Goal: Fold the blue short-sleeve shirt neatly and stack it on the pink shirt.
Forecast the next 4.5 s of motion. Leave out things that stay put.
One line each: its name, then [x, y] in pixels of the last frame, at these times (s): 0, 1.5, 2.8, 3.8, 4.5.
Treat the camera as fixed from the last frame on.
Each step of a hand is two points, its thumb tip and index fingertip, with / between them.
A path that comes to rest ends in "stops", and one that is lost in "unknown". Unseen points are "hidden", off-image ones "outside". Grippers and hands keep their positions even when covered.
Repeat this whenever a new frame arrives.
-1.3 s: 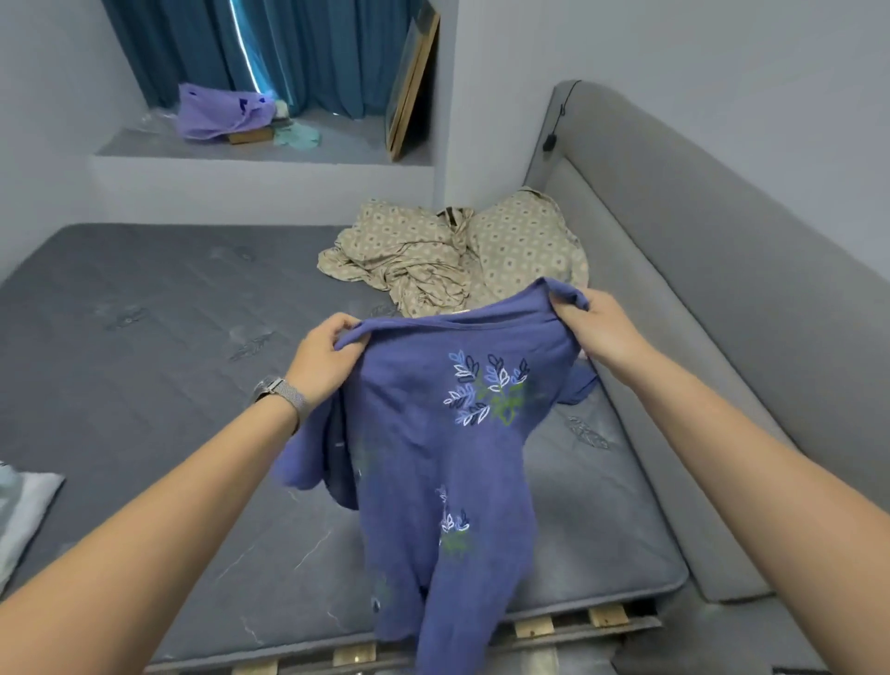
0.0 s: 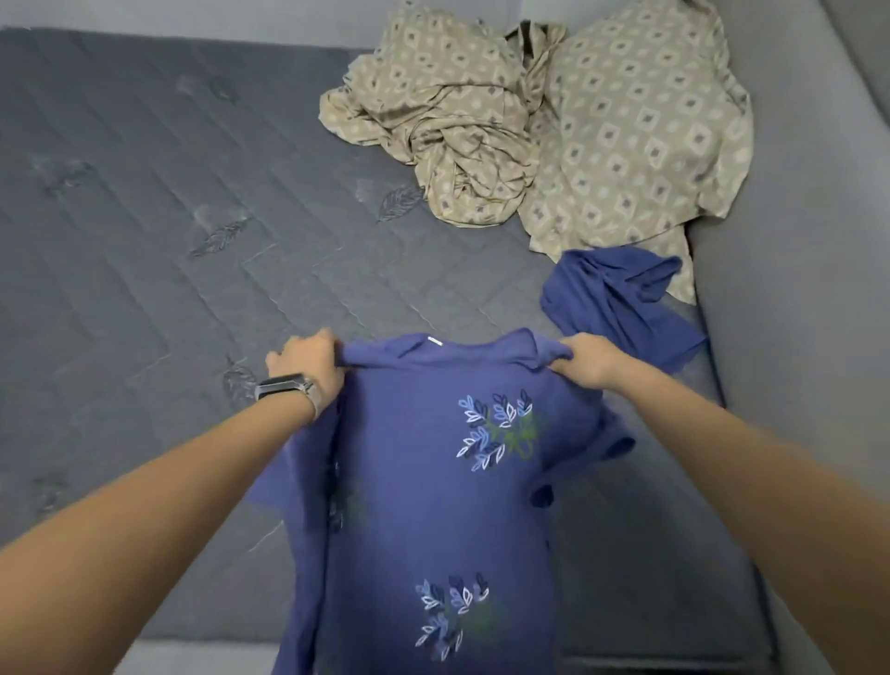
blue embroidered short-sleeve shirt: [438, 508] [433, 422] [417, 466] [414, 500] [422, 555]
left hand: [344, 359]/[336, 350] [378, 308]/[358, 296] [407, 514]/[412, 485] [475, 602]/[478, 570] [401, 643]/outside
right hand: [547, 363]/[557, 367] [509, 297]/[523, 292] [440, 367]/[448, 365] [553, 450]/[541, 441] [569, 512]/[583, 495]

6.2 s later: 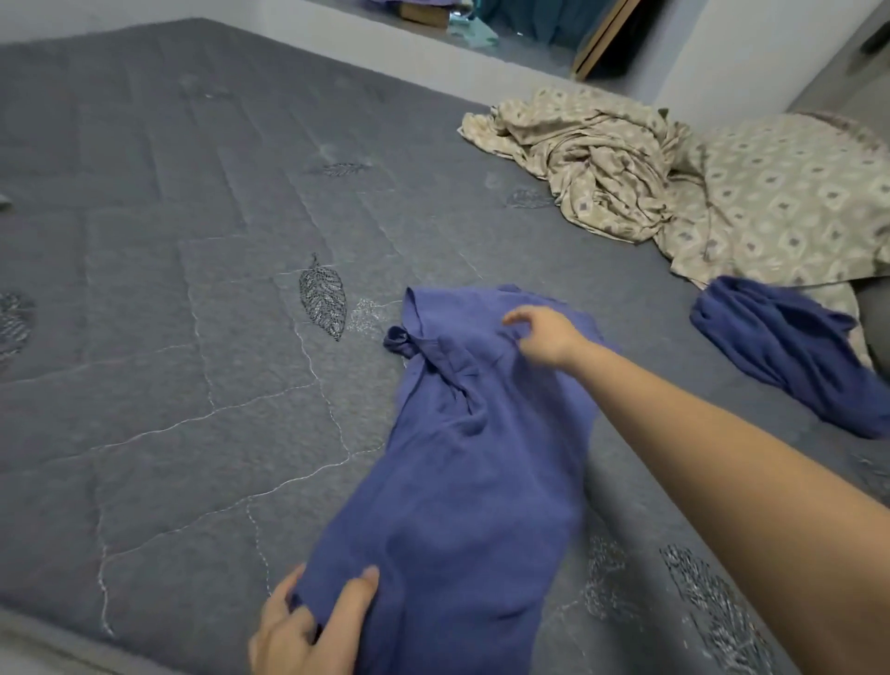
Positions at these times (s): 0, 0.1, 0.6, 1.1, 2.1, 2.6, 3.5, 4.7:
blue embroidered short-sleeve shirt: [473, 480] [473, 477] [462, 501] [477, 530] [458, 534] [475, 532] [451, 531] [562, 635]
left hand: [417, 565]/[367, 565] [385, 543]/[373, 577] [287, 544]/[332, 557] [368, 651]/outside [339, 559]/[312, 623] [414, 546]/[391, 569] [290, 586]/[247, 593] outside
right hand: [520, 339]/[504, 325] [533, 383]/[537, 353] [489, 556]/[551, 535] outside/[523, 659] [429, 415]/[480, 403] [403, 412]/[407, 387] [500, 647]/[573, 589] outside/[627, 630]

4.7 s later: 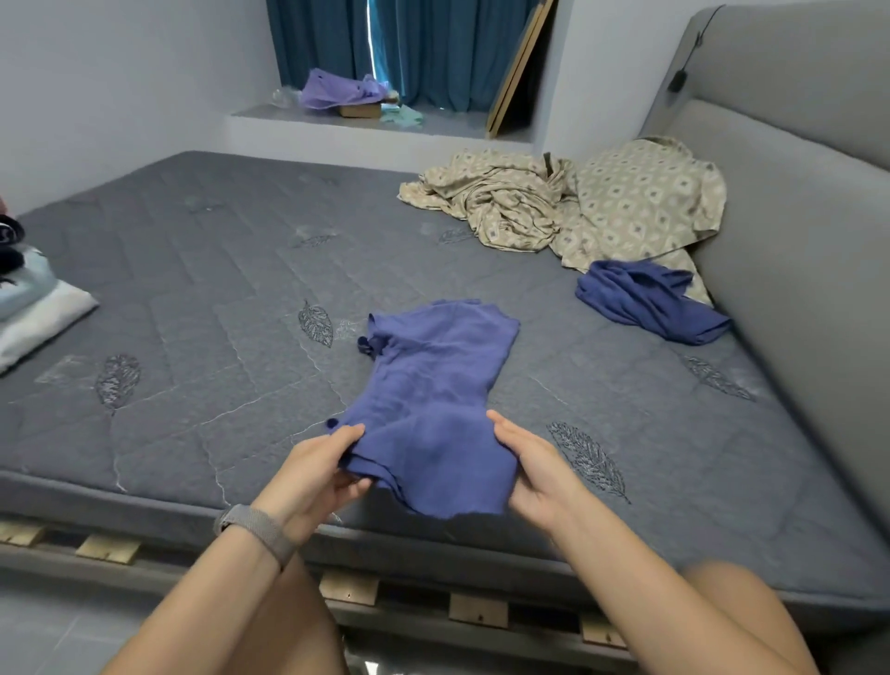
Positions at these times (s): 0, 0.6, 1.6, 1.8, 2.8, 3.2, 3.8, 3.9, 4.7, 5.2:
blue embroidered short-sleeve shirt: [434, 404] [480, 452] [464, 379] [460, 379] [472, 376] [474, 382] [500, 483] [504, 483] [482, 135] outside
left hand: [368, 426]/[374, 436] [394, 496]/[401, 455] [427, 388]/[383, 369] [399, 376]/[347, 373] [446, 370]/[436, 377] [447, 380]/[441, 382] [456, 469]/[466, 477] [459, 459]/[475, 469] [464, 54]/[452, 147] outside
right hand: [484, 427]/[476, 414] [574, 512]/[558, 500] [507, 388]/[522, 370] [514, 392]/[538, 375] [519, 379]/[513, 388] [503, 400]/[503, 400] [537, 514]/[522, 494] [548, 505]/[516, 497] [521, 190]/[496, 211] outside

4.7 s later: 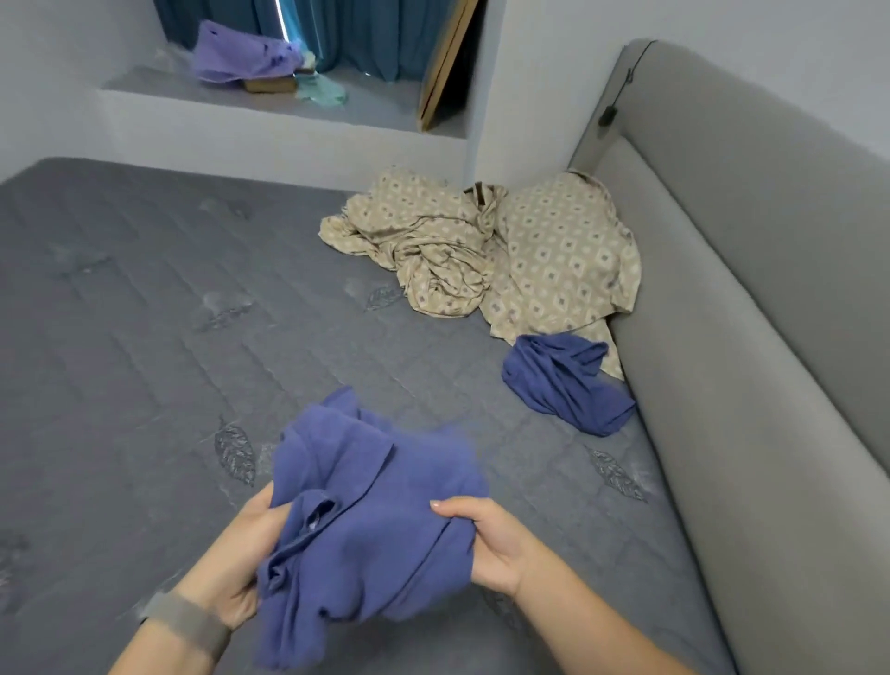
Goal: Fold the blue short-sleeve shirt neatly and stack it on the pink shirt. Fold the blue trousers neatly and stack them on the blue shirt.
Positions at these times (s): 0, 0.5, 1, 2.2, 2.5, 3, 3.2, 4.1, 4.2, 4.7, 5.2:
blue embroidered short-sleeve shirt: [373, 518] outside outside outside outside outside outside outside outside stops
right hand: [419, 518]/[400, 499] outside outside outside outside outside outside outside outside [196, 434]/[243, 420] [501, 481]/[523, 467]

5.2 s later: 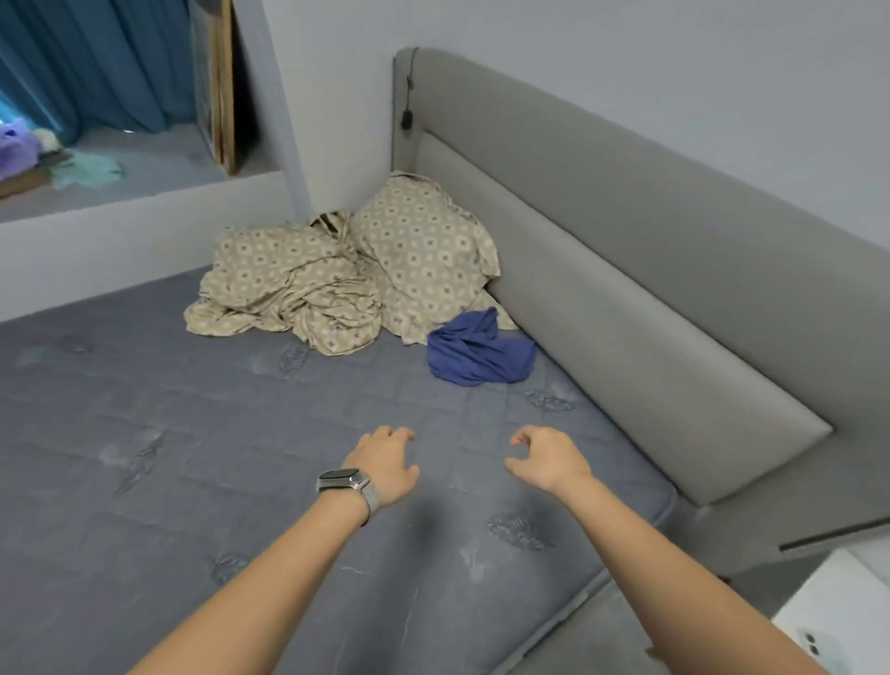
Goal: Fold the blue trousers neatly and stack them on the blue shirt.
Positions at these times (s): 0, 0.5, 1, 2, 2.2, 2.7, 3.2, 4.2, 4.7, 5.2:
blue trousers: [477, 352] [477, 352] [477, 352] [467, 349] [430, 384] [222, 519] [276, 486] [467, 411] [447, 409] [439, 389]
left hand: [416, 462]/[412, 431] [445, 366]/[443, 352] [421, 335]/[422, 311] [448, 357]/[433, 343] [448, 368]/[421, 341] [208, 555]/[174, 565] [143, 478]/[151, 509] [551, 366]/[501, 320] [361, 336]/[343, 340] [293, 364]/[297, 343]
right hand: [505, 462]/[510, 444] [536, 384]/[537, 376] [504, 350]/[514, 338] [467, 336]/[468, 333] [424, 349]/[416, 349] [180, 456]/[174, 452] [274, 381]/[261, 385] [515, 332]/[505, 330] [557, 278]/[551, 278] [490, 292]/[498, 287]

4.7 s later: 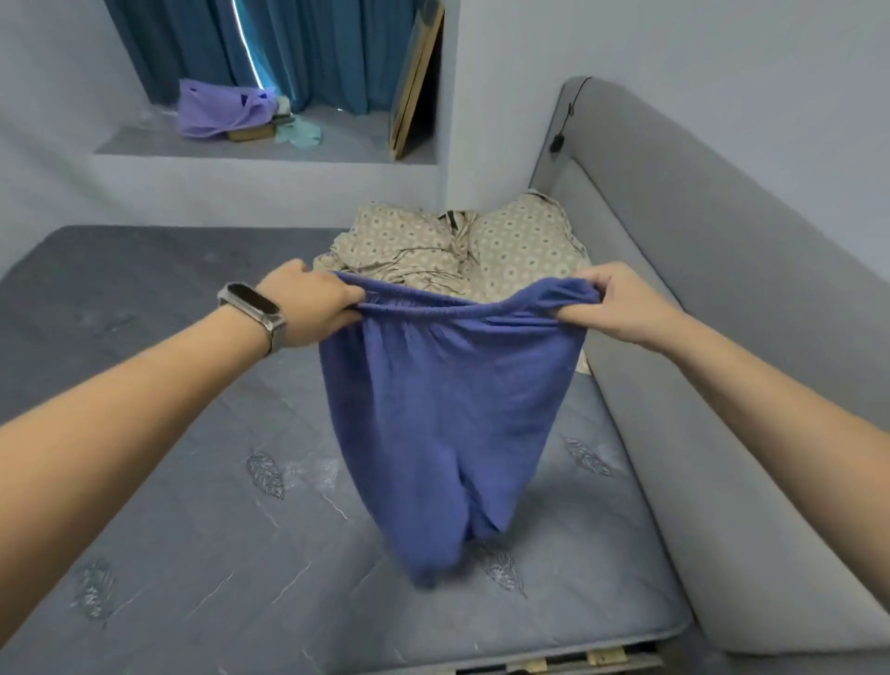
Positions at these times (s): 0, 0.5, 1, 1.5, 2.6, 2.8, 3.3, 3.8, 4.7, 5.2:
blue trousers: [445, 404] [457, 383] [450, 192] [434, 391] [425, 491] [422, 509] [392, 561] [327, 603] [492, 480] [444, 545]
left hand: [369, 303]/[359, 303] [323, 310]/[335, 296] [339, 93]/[332, 47] [344, 445]/[353, 413] [364, 603]/[370, 585] [402, 595]/[397, 603] [346, 643]/[357, 629] outside/[323, 660] [379, 484]/[386, 463] [299, 585]/[298, 583]
right hand: [553, 311]/[554, 311] [515, 312]/[532, 312] [614, 66]/[618, 62] [530, 455]/[513, 420] [469, 610]/[458, 601] [440, 615]/[436, 614] [410, 625]/[419, 611] [379, 559]/[358, 559] [573, 508]/[580, 504] [553, 545]/[580, 565]

